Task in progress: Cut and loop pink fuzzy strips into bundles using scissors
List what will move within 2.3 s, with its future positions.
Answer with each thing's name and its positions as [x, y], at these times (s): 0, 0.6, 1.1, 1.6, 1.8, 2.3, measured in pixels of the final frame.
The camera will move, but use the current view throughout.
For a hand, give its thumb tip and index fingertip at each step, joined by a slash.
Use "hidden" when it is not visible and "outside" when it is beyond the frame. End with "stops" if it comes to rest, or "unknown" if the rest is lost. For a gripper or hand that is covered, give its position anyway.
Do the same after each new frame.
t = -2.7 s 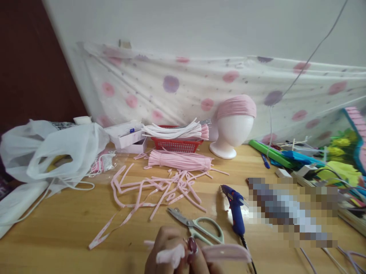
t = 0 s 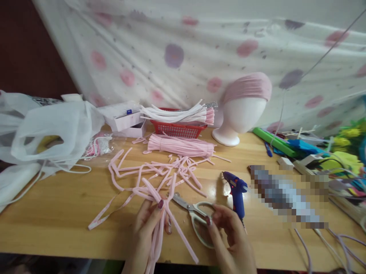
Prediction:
looped pink pipe cleaner bundle: [165, 203] [161, 204] [176, 230] [190, 250] [192, 250] [184, 254]
left hand: [169, 200]/[166, 199] [165, 211]/[161, 206] [173, 238]/[162, 220] [183, 263]/[176, 258] [177, 258]/[178, 255] outside/[185, 242]
right hand: [209, 218]/[209, 211] [205, 223]/[200, 210] [186, 249]/[177, 237] [195, 255]/[186, 236] [196, 253]/[186, 236] [188, 251]/[182, 238]

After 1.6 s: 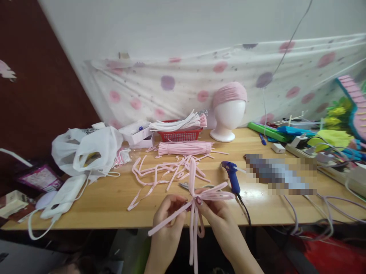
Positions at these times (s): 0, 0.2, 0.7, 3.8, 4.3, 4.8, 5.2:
white-handled scissors: [190, 188] [190, 188] [190, 188] hidden hidden [214, 230] [214, 230]
looped pink pipe cleaner bundle: [195, 199] [197, 200] [192, 201] [183, 190] [183, 189] stops
left hand: [192, 205]/[188, 205] [186, 198]/[189, 205] [193, 204]/[192, 198] [168, 194]/[182, 192] [170, 192]/[180, 190] [172, 190]/[182, 190] [173, 191]/[183, 190]

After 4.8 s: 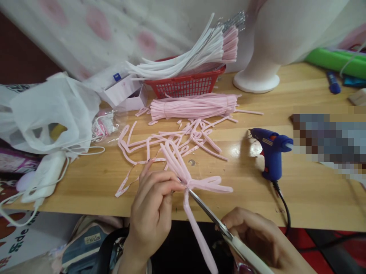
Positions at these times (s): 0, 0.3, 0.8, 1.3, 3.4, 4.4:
white-handled scissors: [230, 237] [231, 237] [229, 235] [218, 223] [214, 185] [205, 207]
looped pink pipe cleaner bundle: [188, 185] [190, 186] [189, 181] [187, 175] [199, 129] [173, 160]
left hand: [166, 186]/[182, 191] [168, 186]/[183, 191] [168, 186]/[181, 185] [185, 185]/[197, 197] [225, 203]/[208, 177] [159, 151]/[167, 170]
right hand: [231, 268]/[219, 237] [235, 267]/[222, 239] [227, 257]/[219, 237] [203, 244]/[201, 219] [199, 181]/[199, 183] [181, 220]/[192, 207]

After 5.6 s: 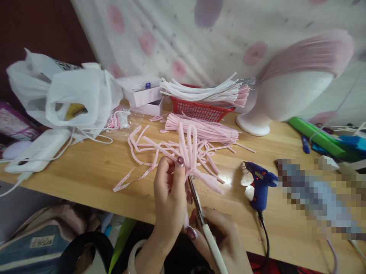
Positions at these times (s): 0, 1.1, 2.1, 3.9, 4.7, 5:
white-handled scissors: [205, 227] [201, 223] [213, 204] [224, 194] stops
looped pink pipe cleaner bundle: [188, 169] [186, 167] [173, 161] [212, 213] [223, 212] [165, 189]
left hand: [181, 157]/[183, 174] [179, 157]/[179, 173] [171, 149]/[167, 167] [206, 200]/[191, 228] [225, 205]/[196, 227] [170, 178]/[158, 214]
right hand: [179, 235]/[193, 237] [178, 227]/[188, 231] [211, 210]/[209, 197] [223, 208]/[223, 245] [232, 210]/[232, 243] [315, 203]/[327, 233]

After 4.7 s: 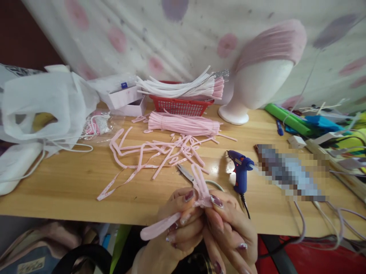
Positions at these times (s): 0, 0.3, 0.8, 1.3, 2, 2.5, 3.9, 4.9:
white-handled scissors: [200, 184] [200, 184] [200, 184] [200, 184] [200, 188] hidden [207, 228] [205, 227]
looped pink pipe cleaner bundle: [200, 201] [141, 189] [185, 203] [160, 189] [158, 182] [169, 187] [187, 217] [187, 215]
bent pink pipe cleaner piece: hidden [266, 170] [197, 173] [198, 163] [160, 176] stops
left hand: [198, 194]/[179, 219] [143, 178]/[138, 215] [190, 201]/[193, 213] [163, 188]/[166, 191] [159, 183]/[161, 183] [169, 186]/[174, 199] [186, 217]/[187, 224] [189, 217]/[188, 217]
right hand: [207, 198]/[209, 227] [274, 179]/[283, 203] [187, 180]/[192, 195] [188, 169]/[188, 186] [209, 198]/[209, 198] unknown

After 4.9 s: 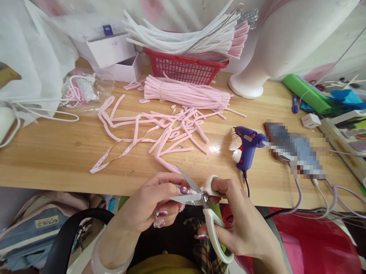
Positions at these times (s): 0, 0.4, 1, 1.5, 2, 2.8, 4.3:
white-handled scissors: [206, 202] [205, 200] [218, 170] [209, 171] [209, 167] [209, 167] [211, 170]
looped pink pipe cleaner bundle: [190, 193] [181, 191] [177, 180] [175, 193] [183, 202] [166, 174] [143, 164]
left hand: [193, 194]/[191, 194] [188, 194]/[187, 192] [172, 180]/[167, 200] [186, 196]/[174, 201] [201, 208]/[174, 216] [145, 179]/[163, 177] [144, 160]/[141, 153]
right hand: [196, 217]/[209, 196] [198, 214]/[209, 198] [215, 179]/[221, 177] [212, 182]/[204, 174] [192, 185]/[183, 193] [204, 190]/[182, 194] [223, 177]/[217, 169]

